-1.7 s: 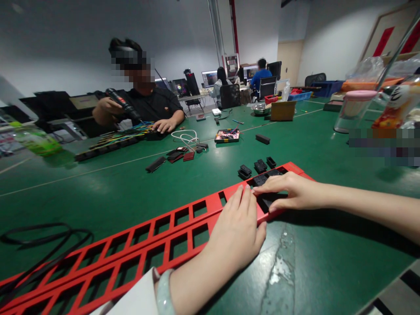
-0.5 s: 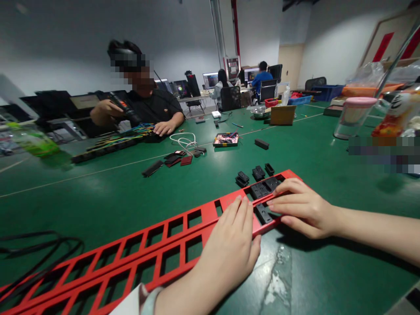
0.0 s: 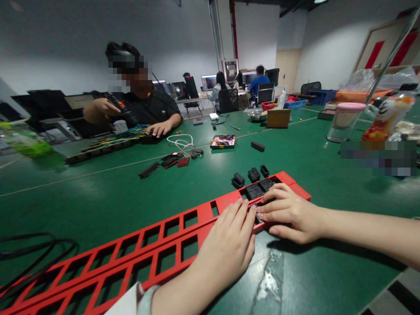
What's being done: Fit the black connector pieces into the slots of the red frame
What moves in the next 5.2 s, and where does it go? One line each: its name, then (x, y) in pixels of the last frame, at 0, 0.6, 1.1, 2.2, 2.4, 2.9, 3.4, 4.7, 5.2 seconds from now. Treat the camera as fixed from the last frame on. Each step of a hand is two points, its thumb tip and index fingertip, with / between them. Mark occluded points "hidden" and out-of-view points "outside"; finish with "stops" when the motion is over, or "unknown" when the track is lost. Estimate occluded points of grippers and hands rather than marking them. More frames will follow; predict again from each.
black connector piece: (264, 171) (264, 170) (266, 169) (264, 209) stops
left hand: (253, 237)/(256, 211) (255, 247)/(264, 221) (254, 244)/(267, 222) (254, 242)/(266, 220) (254, 242)/(266, 220) (253, 243)/(265, 220) (254, 242)/(265, 220) (258, 249)/(268, 222) (258, 252)/(267, 223)
right hand: (272, 235)/(258, 225) (267, 174)/(259, 164) (268, 168)/(264, 161) (272, 219)/(258, 204) (272, 219)/(257, 204) (272, 219)/(257, 205) (272, 218)/(258, 206) (269, 181)/(261, 171) (256, 182)/(245, 171)

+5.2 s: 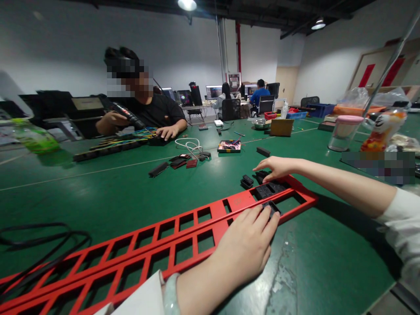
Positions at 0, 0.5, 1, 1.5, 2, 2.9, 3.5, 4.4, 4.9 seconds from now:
black connector piece: (260, 177) (262, 168) (282, 195) (281, 204) stops
black connector piece: (264, 175) (264, 175) (264, 175) (264, 175) (264, 175) (264, 175) (264, 175) (265, 174) (288, 177)
right hand: (265, 182)/(254, 172) (266, 174)/(258, 165) (291, 207)/(277, 184) (290, 213)/(274, 193) (289, 212)/(272, 196) (290, 234)/(274, 206) (284, 181)/(273, 175) (266, 175)/(262, 172) (293, 185)/(284, 170)

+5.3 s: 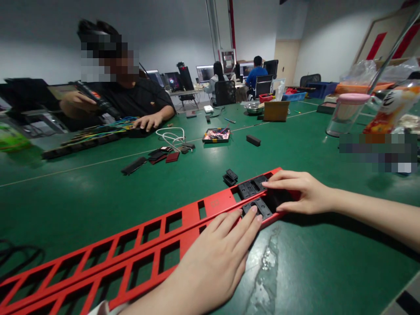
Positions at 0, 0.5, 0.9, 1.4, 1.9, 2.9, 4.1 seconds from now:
right hand: (281, 211)/(264, 186) (281, 216)/(265, 195) stops

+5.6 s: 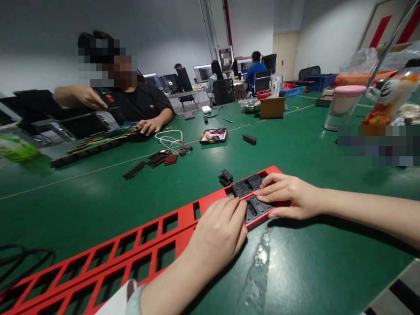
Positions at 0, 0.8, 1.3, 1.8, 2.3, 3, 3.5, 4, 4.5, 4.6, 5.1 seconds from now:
black connector piece: (224, 180) (224, 180) (224, 180) (221, 182) (221, 181) (259, 172) (271, 193) (269, 195) stops
left hand: (244, 221)/(247, 207) (262, 235)/(269, 205) (284, 272)/(297, 255) (280, 265)/(291, 250) (279, 262)/(288, 246) (267, 236)/(277, 216) (261, 236)/(272, 214) stops
right hand: (273, 219)/(257, 206) (270, 192)/(254, 187) (239, 175)/(224, 167) (229, 187)/(214, 178) (226, 188)/(215, 184) (264, 189)/(252, 161) (276, 209)/(261, 184) (275, 210)/(259, 186) (276, 210)/(259, 187) (276, 210)/(259, 188) (276, 213)/(260, 191)

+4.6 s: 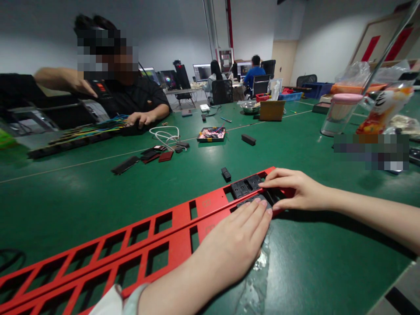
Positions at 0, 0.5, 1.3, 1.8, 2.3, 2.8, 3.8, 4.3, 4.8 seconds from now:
left hand: (259, 238)/(272, 216) (260, 237)/(272, 216) (260, 238)/(271, 216) (260, 237)/(271, 217) (259, 238)/(272, 216) (260, 238)/(272, 217) (251, 199)/(249, 196) (253, 200)/(246, 198) (241, 188)/(244, 198)
right hand: (277, 212)/(259, 188) (277, 215)/(261, 191) (278, 214)/(263, 197) (277, 214)/(262, 200) (277, 214)/(263, 202) (277, 214)/(263, 201) (276, 197)/(263, 195) (274, 190)/(263, 186) (228, 178)/(218, 173)

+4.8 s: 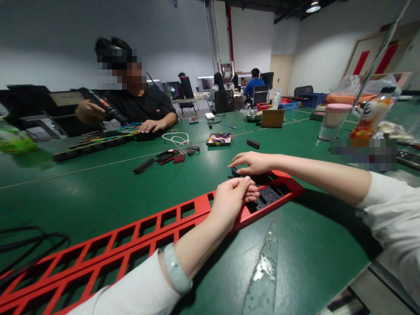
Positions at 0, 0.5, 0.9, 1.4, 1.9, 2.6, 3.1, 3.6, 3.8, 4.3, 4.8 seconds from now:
black connector piece: (235, 171) (245, 166) (274, 172) (282, 181) (280, 183) stops
left hand: (253, 176)/(255, 185) (261, 183)/(257, 187) (267, 191)/(260, 189) (264, 203)/(269, 202) (276, 214)/(272, 220) (273, 215)/(267, 228) (271, 216)/(262, 231) (267, 211)/(258, 233) (265, 211)/(259, 231) (267, 212)/(260, 218) (270, 216)/(276, 201)
right hand: (239, 173)/(230, 169) (244, 173)/(238, 167) (277, 178)/(268, 169) (286, 192)/(276, 174) (286, 192)/(273, 174) (287, 195)/(271, 178) stops

